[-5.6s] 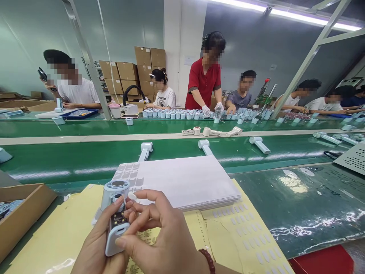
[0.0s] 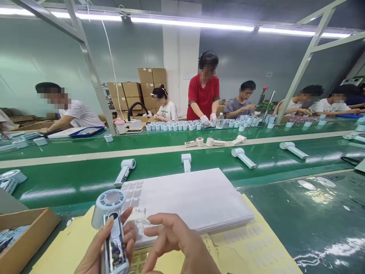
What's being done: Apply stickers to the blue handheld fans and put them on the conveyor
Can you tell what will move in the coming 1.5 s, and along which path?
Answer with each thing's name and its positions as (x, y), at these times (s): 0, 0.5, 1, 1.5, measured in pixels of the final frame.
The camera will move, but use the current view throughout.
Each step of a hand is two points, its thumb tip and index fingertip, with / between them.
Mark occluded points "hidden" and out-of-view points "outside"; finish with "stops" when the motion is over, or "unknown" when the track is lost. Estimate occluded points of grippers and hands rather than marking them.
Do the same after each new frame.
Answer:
right hand: outside/(141, 223) outside/(130, 234) outside/(131, 232) outside/(136, 215)

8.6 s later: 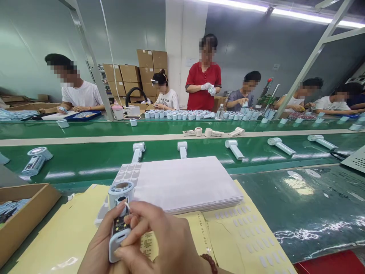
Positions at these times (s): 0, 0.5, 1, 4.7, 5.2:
light blue handheld fan: (120, 219) (127, 221) hidden (134, 150) (134, 150)
light blue handheld fan: (36, 161) (36, 161) (36, 161) hidden (111, 180)
left hand: (124, 211)/(125, 206) (124, 211)/(135, 201) unknown
right hand: (111, 252)/(124, 205) outside/(138, 194) (161, 260)/(160, 259) (133, 221)/(136, 199) (129, 214)/(136, 185)

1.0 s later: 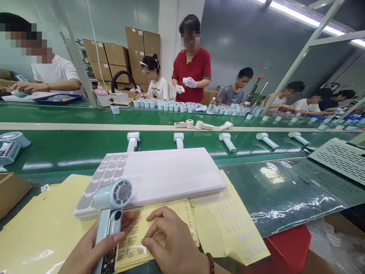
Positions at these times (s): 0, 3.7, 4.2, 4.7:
light blue handheld fan: (11, 147) hidden (91, 169) (104, 200)
right hand: (147, 245)/(145, 244) (118, 211)/(121, 190) (111, 204)/(121, 175) (89, 244)/(112, 189)

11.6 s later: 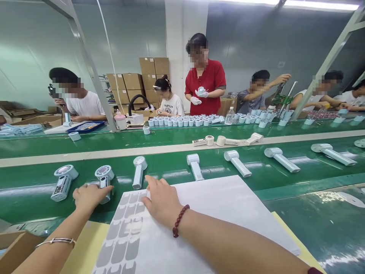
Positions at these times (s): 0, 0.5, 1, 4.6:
light blue handheld fan: hidden (83, 215) outside outside
right hand: (143, 200)/(142, 182) (138, 195)/(140, 178) unknown

